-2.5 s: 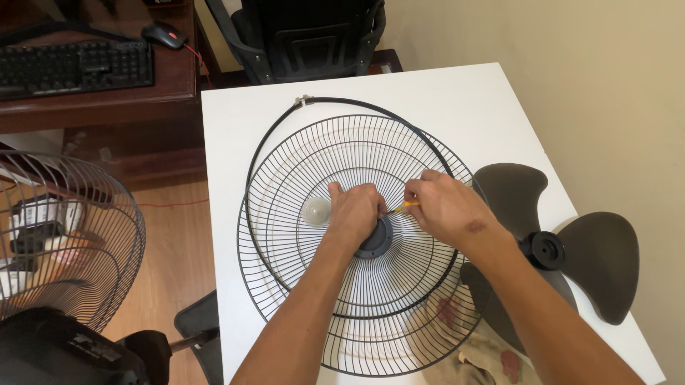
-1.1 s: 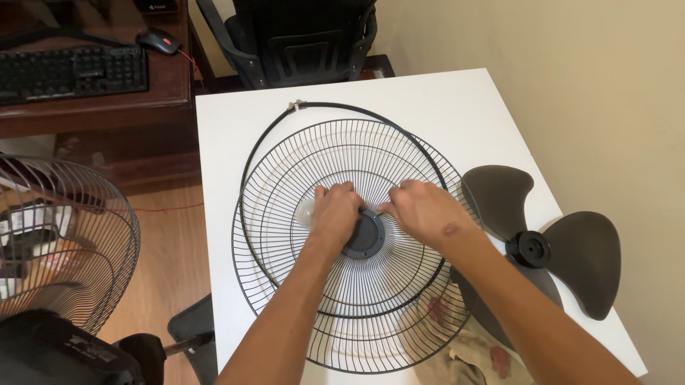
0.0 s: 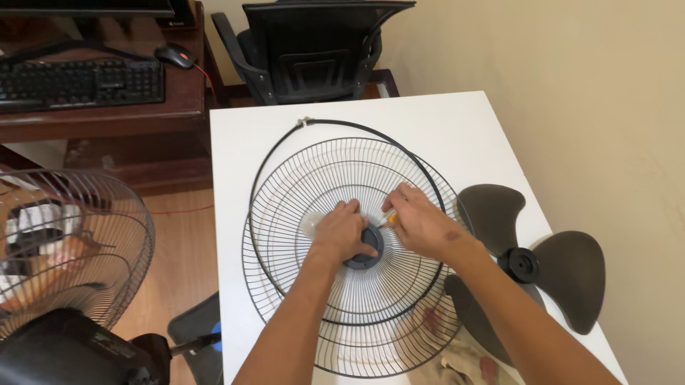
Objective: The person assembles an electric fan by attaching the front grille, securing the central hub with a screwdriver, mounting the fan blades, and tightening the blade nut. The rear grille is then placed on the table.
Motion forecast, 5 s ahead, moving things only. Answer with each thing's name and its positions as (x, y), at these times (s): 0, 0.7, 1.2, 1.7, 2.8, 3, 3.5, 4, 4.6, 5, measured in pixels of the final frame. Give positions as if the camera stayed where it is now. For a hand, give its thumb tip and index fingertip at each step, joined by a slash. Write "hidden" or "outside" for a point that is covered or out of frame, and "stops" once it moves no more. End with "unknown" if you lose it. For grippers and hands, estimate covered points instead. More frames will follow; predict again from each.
orange-handled screwdriver: (392, 220) (381, 225) (384, 219) hidden (385, 221) (386, 224) (391, 225) (383, 247) (382, 237) (359, 240)
left hand: (372, 260)/(364, 233) (377, 258)/(362, 227) (378, 257)/(364, 226) (378, 259)/(366, 227) (332, 257)/(351, 239) (332, 259)/(349, 248) (342, 253)/(351, 250) (340, 251)/(353, 245) (337, 279)/(334, 267) (335, 274)/(335, 270)
right hand: (386, 217)/(385, 207) (380, 214)/(392, 208) (381, 211)/(401, 208) (385, 226)/(399, 204) (378, 212)/(393, 211) (381, 214)/(404, 217) (383, 232)/(400, 232) (383, 252)/(390, 246) (372, 254)/(381, 246) (360, 255)/(366, 237)

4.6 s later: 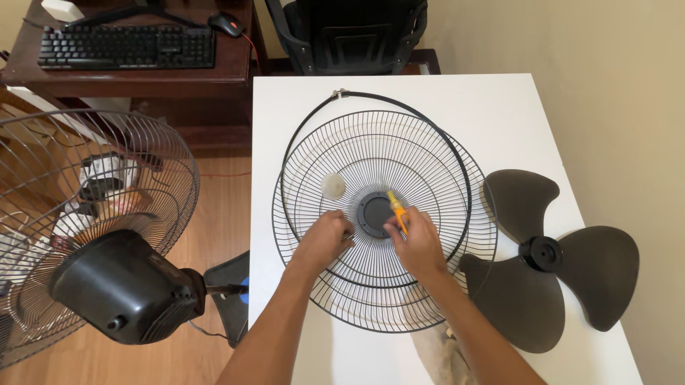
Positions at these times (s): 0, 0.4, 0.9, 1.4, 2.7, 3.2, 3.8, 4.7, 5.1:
orange-handled screwdriver: (397, 210) (375, 212) (375, 210) (386, 199) (380, 200) (370, 206) (367, 208) (392, 231) (389, 232)
left hand: (351, 246)/(350, 235) (350, 241)/(350, 238) (350, 241)/(349, 237) (360, 223)/(359, 225) (338, 215)/(346, 213) (339, 217)/(347, 214) (344, 223)/(351, 216) (362, 231)/(364, 224) (362, 230)/(364, 225)
right hand: (386, 225)/(396, 219) (376, 227)/(383, 210) (374, 226)/(384, 210) (370, 224)/(376, 202) (372, 225)/(380, 213) (368, 226)/(376, 217) (366, 231)/(374, 219) (392, 237)/(400, 230) (386, 237)/(396, 230)

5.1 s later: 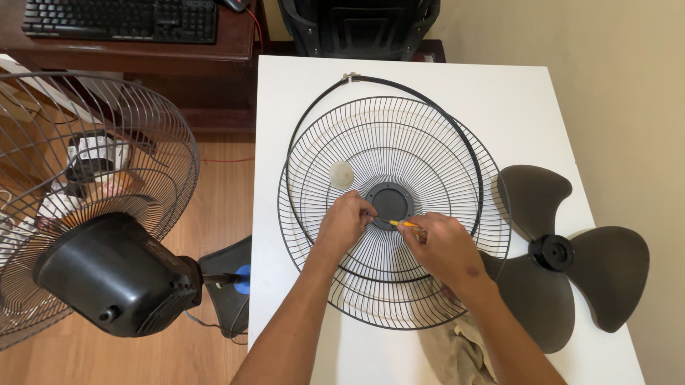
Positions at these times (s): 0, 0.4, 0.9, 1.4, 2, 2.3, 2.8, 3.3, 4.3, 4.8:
orange-handled screwdriver: (402, 224) (398, 221) (395, 213) (391, 213) (377, 209) (388, 217) (388, 212) (386, 214) stops
right hand: (400, 229)/(409, 221) (401, 228)/(405, 220) (383, 216)/(395, 199) (394, 211)/(388, 200) (372, 206)/(384, 195) (382, 224)/(383, 205) (393, 206)/(392, 195) (386, 211)/(383, 201) (389, 219)/(397, 213) (389, 224)/(389, 218)

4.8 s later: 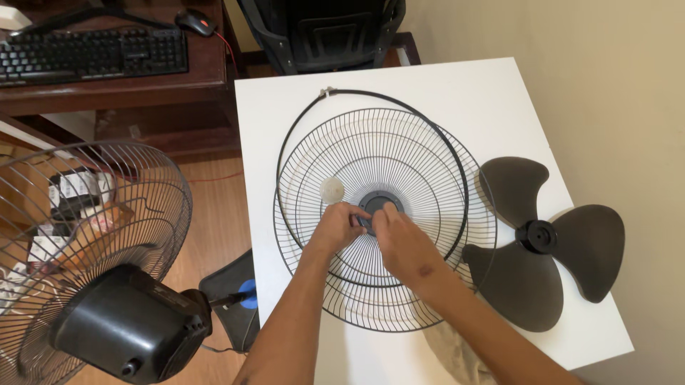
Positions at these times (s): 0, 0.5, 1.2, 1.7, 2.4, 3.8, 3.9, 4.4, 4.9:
orange-handled screwdriver: (375, 228) (377, 228) hidden hidden hidden (436, 205) (433, 202) (419, 198) (419, 199)
left hand: (364, 234)/(368, 218) (364, 233)/(367, 216) (363, 234)/(366, 218) (365, 235)/(368, 219) (364, 234)/(368, 219) (394, 216)/(397, 187) (397, 221)/(399, 190) (397, 228)/(397, 193) (399, 228)/(396, 193)
right hand: (381, 232)/(381, 227) (379, 230)/(386, 221) (372, 221)/(384, 219) (374, 230)/(385, 224) (379, 227)/(392, 229) (434, 205)/(438, 201) (432, 203)/(435, 201) (420, 199)/(421, 197) (419, 200)/(420, 197)

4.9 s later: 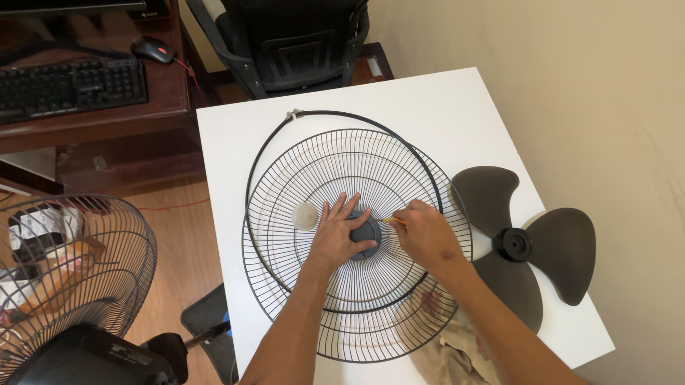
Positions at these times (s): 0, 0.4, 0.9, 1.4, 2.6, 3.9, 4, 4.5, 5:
orange-handled screwdriver: (392, 220) (384, 214) (378, 208) (380, 208) (373, 211) (420, 210) (429, 222) (502, 235) (484, 247)
translucent round blade nut: (305, 216) (305, 216) (305, 216) (305, 216) (305, 216) hidden hidden (389, 264) (409, 282)
left hand: (376, 250)/(371, 213) (375, 252)/(371, 214) (376, 251)/(370, 214) (376, 252)/(370, 211) (373, 254)/(369, 212) (323, 221)/(325, 197) (313, 227)/(315, 210) (401, 251)/(395, 246) (411, 259)/(430, 267)
right hand: (392, 222)/(393, 218) (383, 209)/(391, 208) (380, 199)/(378, 191) (387, 209)/(389, 205) (371, 206)/(391, 205) (429, 208)/(427, 221) (444, 214)/(425, 243) (492, 241)/(490, 264) (490, 251)/(487, 250)

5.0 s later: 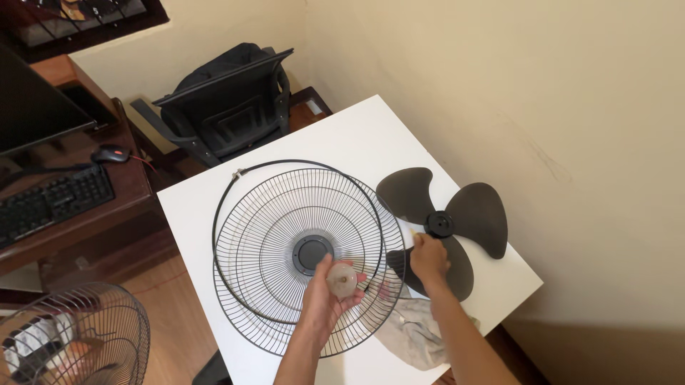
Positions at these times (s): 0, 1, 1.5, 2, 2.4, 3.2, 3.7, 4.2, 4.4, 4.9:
orange-handled screwdriver: (414, 235) (390, 234) stops
translucent round blade nut: (342, 280) (355, 272) (329, 307) outside outside hidden hidden hidden hidden hidden
black three-blade fan propeller: (439, 225) (450, 219) (434, 203) (254, 351) outside outside outside outside outside outside
left hand: (332, 261)/(353, 263) (347, 259)/(360, 261) (329, 284)/(338, 278) outside outside outside outside outside outside outside
right hand: (417, 237)/(417, 237) (439, 232)/(463, 206) (420, 228)/(457, 188) outside/(270, 330) outside outside outside outside outside outside

